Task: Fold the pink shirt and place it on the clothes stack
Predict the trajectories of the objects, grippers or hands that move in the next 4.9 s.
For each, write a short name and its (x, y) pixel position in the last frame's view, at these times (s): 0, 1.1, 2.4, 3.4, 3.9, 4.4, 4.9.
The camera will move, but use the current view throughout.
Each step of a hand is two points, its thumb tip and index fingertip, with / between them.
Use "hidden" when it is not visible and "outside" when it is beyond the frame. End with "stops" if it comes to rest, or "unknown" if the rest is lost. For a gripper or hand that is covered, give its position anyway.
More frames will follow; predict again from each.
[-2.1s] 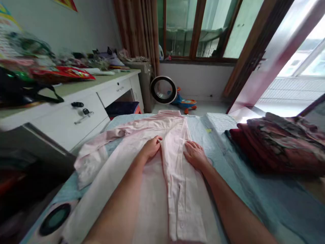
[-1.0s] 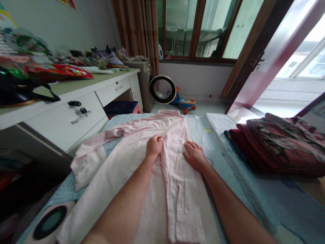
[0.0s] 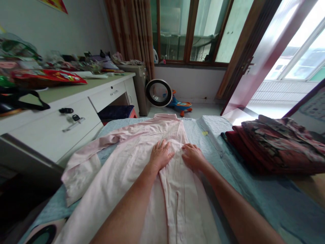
pink long-sleeved shirt: (147, 175) (147, 165) (145, 168) stops
left hand: (173, 153)/(170, 143) (177, 155)/(173, 143) (178, 156)/(171, 143) (173, 153)/(168, 143) (157, 145)/(158, 143) (158, 145)/(159, 145) (171, 148)/(170, 142)

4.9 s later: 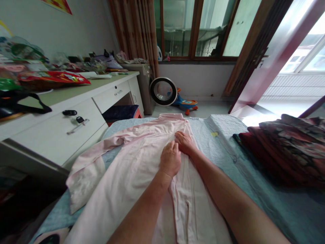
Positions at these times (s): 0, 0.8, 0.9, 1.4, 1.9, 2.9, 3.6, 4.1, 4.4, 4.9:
pink long-sleeved shirt: (151, 175) (152, 176) (151, 176) (152, 175) (152, 176) (150, 185) (150, 189) (150, 191) (150, 191) (150, 197)
left hand: (178, 152)/(177, 145) (188, 164)/(179, 148) (188, 165)/(179, 148) (188, 164)/(179, 148) (187, 161)/(179, 148) (183, 160)/(178, 148) (186, 216)/(188, 196) (186, 217)/(188, 196) (187, 220)/(188, 199) outside/(203, 229)
right hand: (176, 139)/(174, 135) (177, 134)/(180, 131) (177, 134)/(179, 131) (177, 131)/(181, 127) (182, 141)/(181, 135) (191, 182)/(188, 168) (197, 181)/(194, 171) (194, 214)/(191, 193) (206, 216)/(201, 194) (213, 242)/(206, 215)

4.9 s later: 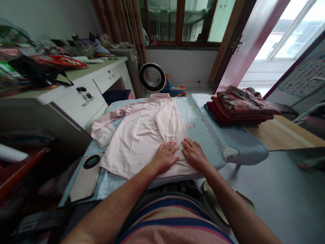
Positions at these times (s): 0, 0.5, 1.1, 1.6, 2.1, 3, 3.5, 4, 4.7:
left hand: (178, 157)/(179, 147) (178, 157)/(178, 146) (173, 152)/(172, 142) (156, 143)/(157, 137) (159, 137)/(160, 131) (155, 131)/(155, 130) (154, 126)/(151, 122) (149, 123)/(149, 120) (159, 132)/(161, 129)
right hand: (183, 150)/(181, 143) (188, 155)/(186, 147) (181, 148)/(178, 143) (182, 148)/(178, 143) (182, 148)/(179, 143) (182, 148)/(178, 143) (182, 148)/(178, 143) (182, 149)/(178, 143) (174, 123)/(172, 121)

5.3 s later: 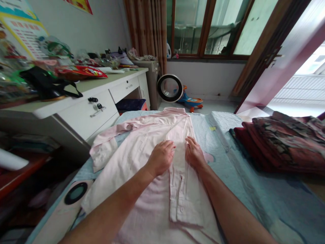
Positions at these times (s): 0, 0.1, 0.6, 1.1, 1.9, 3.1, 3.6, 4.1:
left hand: (173, 152)/(176, 150) (178, 149)/(180, 142) (179, 151)/(180, 144) (181, 147)/(180, 148) (186, 153)/(184, 143) (184, 153)/(182, 141) (181, 150)/(182, 142) (181, 150)/(182, 141)
right hand: (187, 144)/(183, 140) (188, 145)/(184, 139) (188, 146)/(187, 140) (184, 146)/(186, 141) (192, 144)/(193, 147) (192, 148)/(188, 144) (194, 152)/(191, 147) (186, 149)/(183, 143)

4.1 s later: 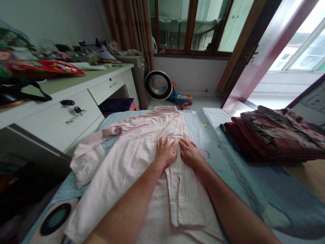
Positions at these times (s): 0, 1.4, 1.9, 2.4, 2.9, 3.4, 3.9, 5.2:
left hand: (176, 150)/(176, 141) (171, 144)/(171, 140) (170, 145)/(168, 139) (166, 142)/(164, 136) (163, 139)/(164, 134) (161, 142)/(162, 135) (173, 147)/(169, 138) (173, 147)/(169, 138)
right hand: (181, 149)/(177, 143) (183, 145)/(185, 138) (178, 149)/(177, 141) (173, 136)/(173, 132) (173, 137)/(173, 132) (173, 138)/(173, 132) (172, 137)/(176, 130) (176, 135)/(179, 129)

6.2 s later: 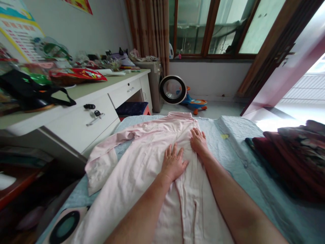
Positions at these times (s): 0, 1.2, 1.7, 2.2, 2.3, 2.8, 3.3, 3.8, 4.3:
left hand: (188, 161)/(183, 148) (181, 146)/(178, 144) (178, 143)/(178, 142) (175, 139)/(178, 139) (176, 139)/(178, 138) (178, 142)/(178, 140) (179, 142)/(177, 143) (181, 142)/(178, 146) (179, 142)/(179, 141)

